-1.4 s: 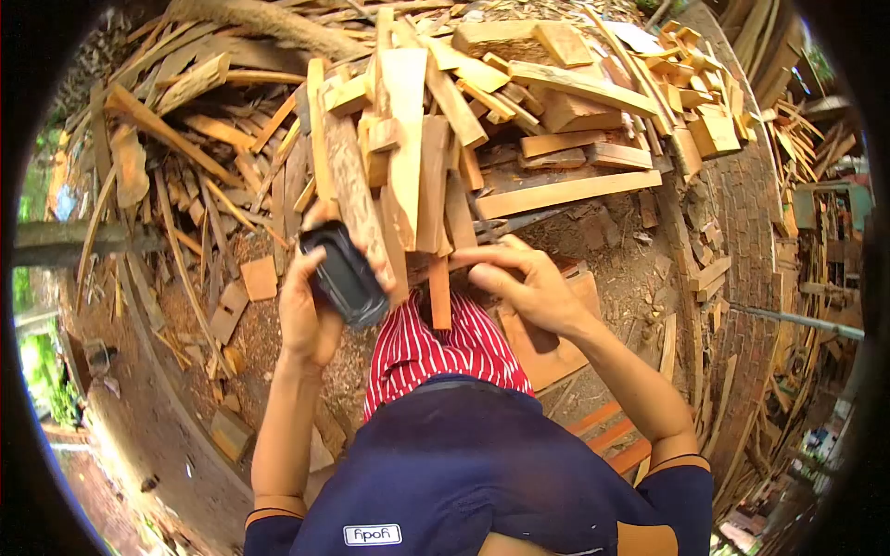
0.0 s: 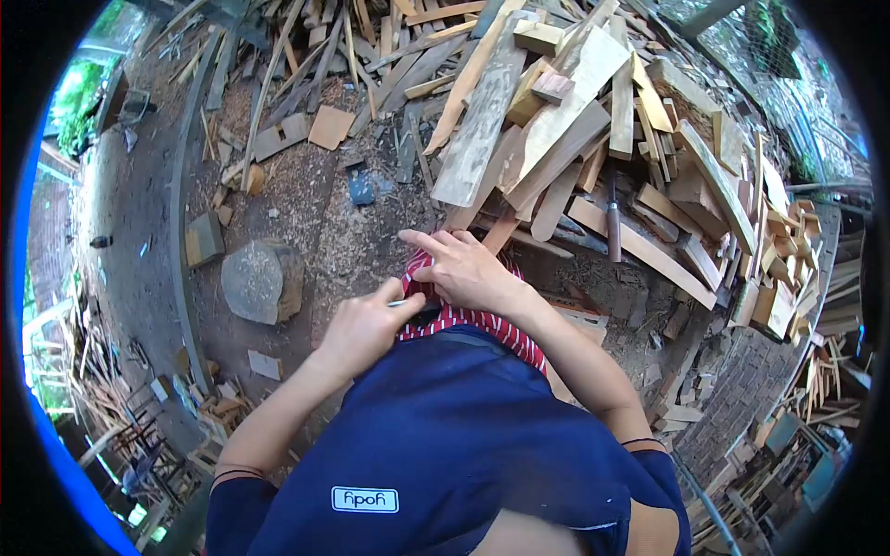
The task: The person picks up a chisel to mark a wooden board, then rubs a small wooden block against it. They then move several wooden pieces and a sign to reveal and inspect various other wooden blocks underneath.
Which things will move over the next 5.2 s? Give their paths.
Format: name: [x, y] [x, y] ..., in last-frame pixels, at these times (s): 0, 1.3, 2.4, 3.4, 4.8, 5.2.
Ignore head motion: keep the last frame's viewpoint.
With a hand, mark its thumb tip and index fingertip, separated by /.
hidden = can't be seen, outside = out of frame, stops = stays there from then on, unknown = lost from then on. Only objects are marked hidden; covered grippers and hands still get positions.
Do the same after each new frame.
wide chisel with dark wooden handle: [613, 213] [613, 213] [613, 213] [651, 203] [631, 240] [655, 242]
left hand: [403, 316]/[417, 300] [288, 339]/[333, 342] outside/[608, 122] [812, 237]/[801, 250] [578, 236]/[575, 228] [644, 199]/[640, 196]
right hand: [435, 286]/[428, 281] [452, 249]/[444, 229] [500, 253]/[491, 237] [628, 254]/[620, 245] [624, 279]/[628, 269] [641, 279]/[647, 267]

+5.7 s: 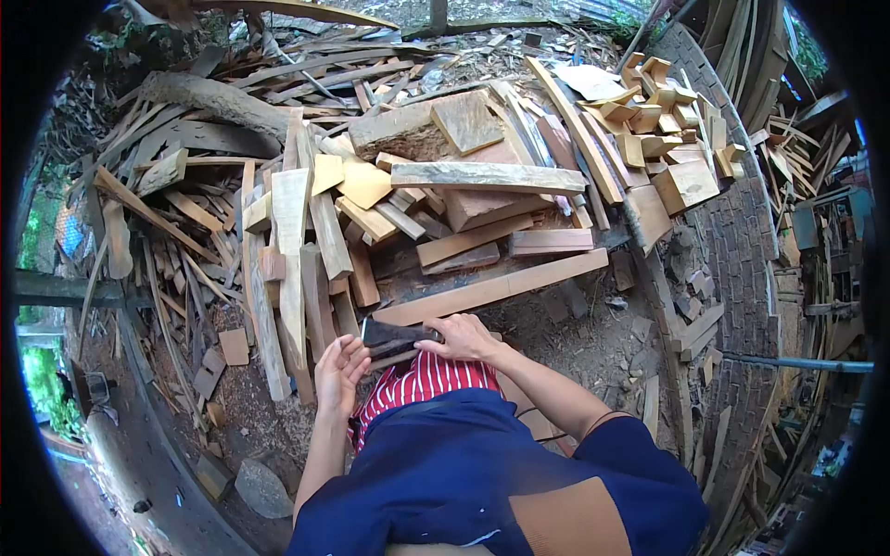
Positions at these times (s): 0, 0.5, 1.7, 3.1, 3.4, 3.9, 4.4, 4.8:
wide chisel with dark wooden handle: [410, 336] [438, 273] hidden [439, 280] stops
long wooden beam with grey weathered side: [487, 177] [487, 177] [487, 177] [487, 177] [487, 177] [454, 221] [328, 268] [321, 325]
left hand: [334, 341]/[348, 337] [330, 384]/[336, 376] [379, 435]/[379, 428] [326, 468]/[327, 462] [351, 413]/[351, 406] [354, 356]/[353, 343] [367, 349]/[346, 335] [375, 396]/[352, 390]
right hand: [421, 345]/[429, 328] [444, 281]/[438, 273] [440, 248]/[423, 239] [447, 284]/[450, 270] [442, 251]/[441, 226] [441, 208]/[440, 210] [414, 174]/[436, 138] [449, 149]/[480, 113]

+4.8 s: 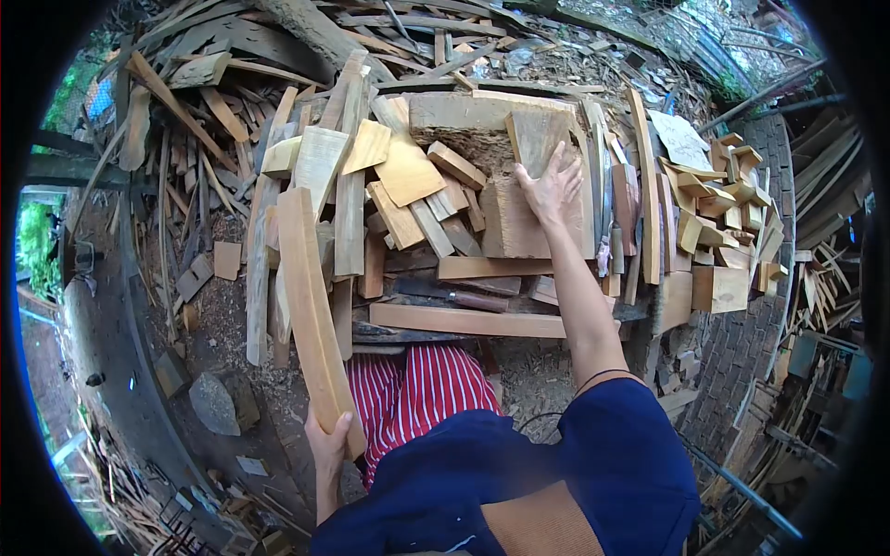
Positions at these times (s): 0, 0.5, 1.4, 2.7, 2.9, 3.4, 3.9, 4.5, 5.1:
long wooden beam with grey weathered side: [314, 317] [338, 283] [439, 343] [606, 235] stops
left hand: [349, 415]/[328, 395] [328, 393]/[311, 361] [339, 360]/[336, 327] unknown
right hand: [514, 168]/[564, 143] [466, 215]/[507, 166] [458, 393]/[472, 365] unknown

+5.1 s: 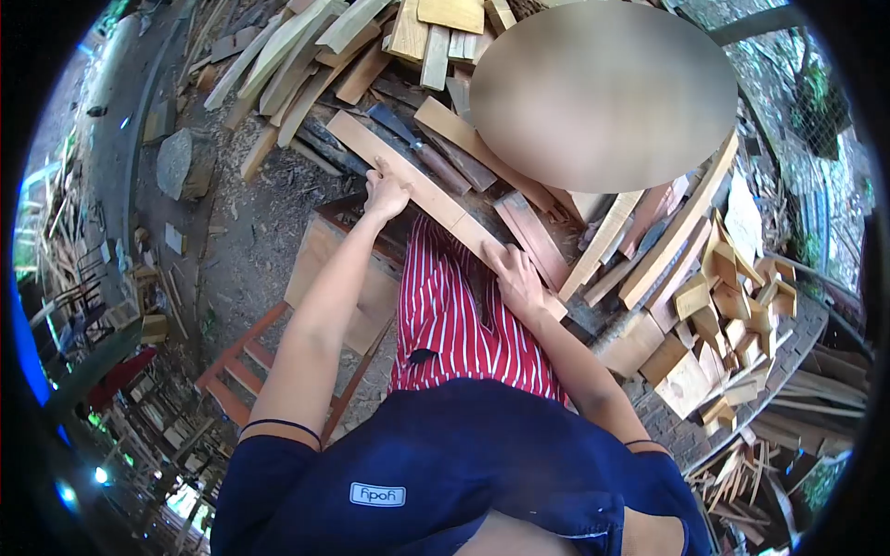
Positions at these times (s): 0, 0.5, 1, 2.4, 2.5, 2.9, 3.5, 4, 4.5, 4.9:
wide chisel with dark wooden handle: [419, 146] [419, 146] [418, 148] [543, 66] stops
curved tan wooden piece: [480, 150] [480, 150] [480, 150] [500, 177] [502, 179] [484, 182] [562, 106] [548, 93] stops
short pinkish wooden block: [533, 239] [533, 239] [533, 239] [533, 239] [533, 239] [533, 239] [533, 239] [513, 224] [578, 246] [663, 234]
right hand: [503, 274]/[483, 242] [506, 267]/[487, 242] [440, 181]/[445, 166] [433, 146]/[430, 108] [435, 151]/[430, 114] [419, 152]/[411, 115] [533, 90]/[536, 44] [506, 248]/[526, 210] [546, 274]/[585, 245] [647, 209]/[678, 210]

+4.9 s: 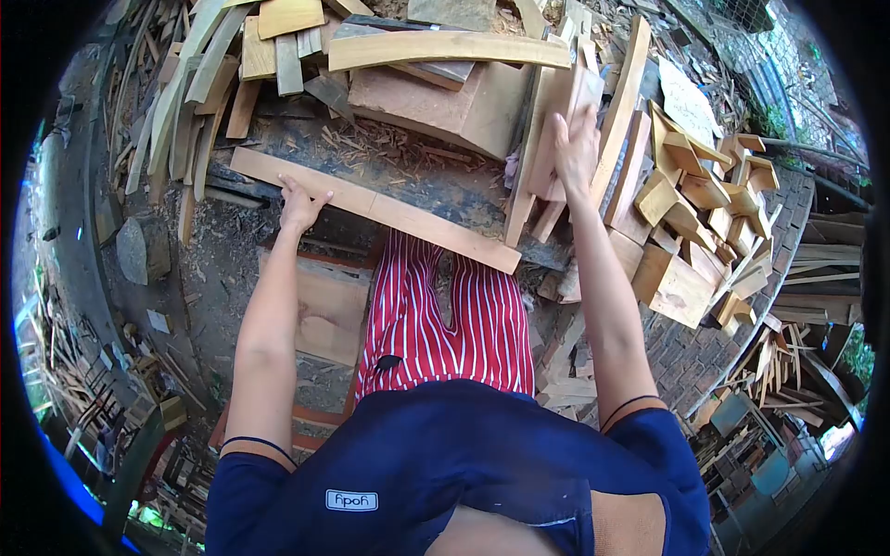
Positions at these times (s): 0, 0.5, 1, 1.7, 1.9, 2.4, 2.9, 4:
short pinkish wooden block: [565, 132] [500, 168] stops
long flat wooden board with pencil marks: [374, 206] [375, 202] [376, 200] [378, 188] [378, 189] [374, 189] [373, 192] [380, 183]
right hand: [558, 119]/[596, 109] [522, 236]/[522, 231] [499, 260]/[505, 232] [499, 259]/[492, 226] [498, 259]/[491, 226] [500, 264]/[491, 227] [500, 262]/[490, 226] [501, 257]/[484, 219]

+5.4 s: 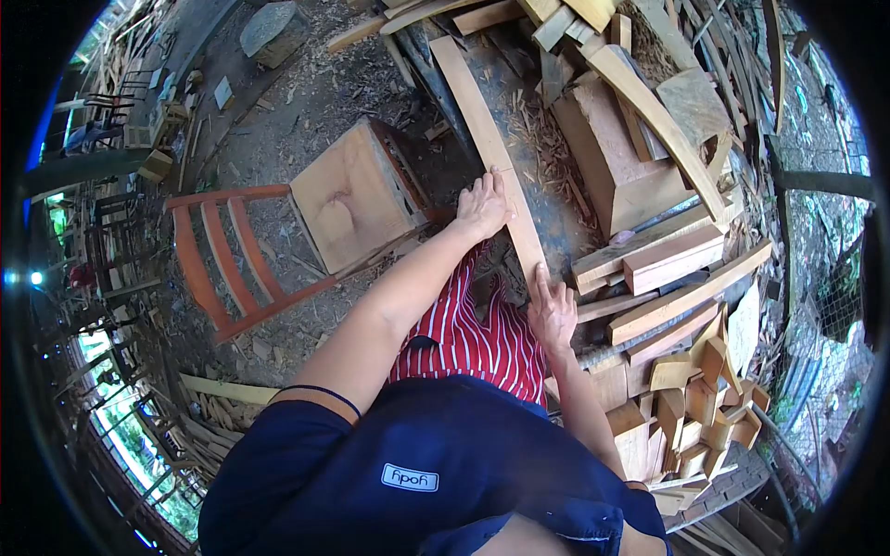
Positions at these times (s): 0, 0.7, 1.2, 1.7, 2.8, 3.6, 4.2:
short pinkish wooden block: [673, 259] [673, 259] [673, 259] [673, 259] [673, 259] [656, 293] [517, 213]
left hand: [513, 216]/[492, 167] [509, 215]/[493, 166] [507, 214]/[493, 168] [500, 207]/[491, 169] [505, 212]/[491, 168] [530, 234]/[529, 199] [525, 224]/[495, 208]
right hand: [539, 306]/[539, 264] [531, 307]/[554, 262] [534, 306]/[557, 271] [531, 307]/[553, 271] [626, 280]/[656, 277] [668, 338]/[641, 288] [521, 259]/[532, 217]

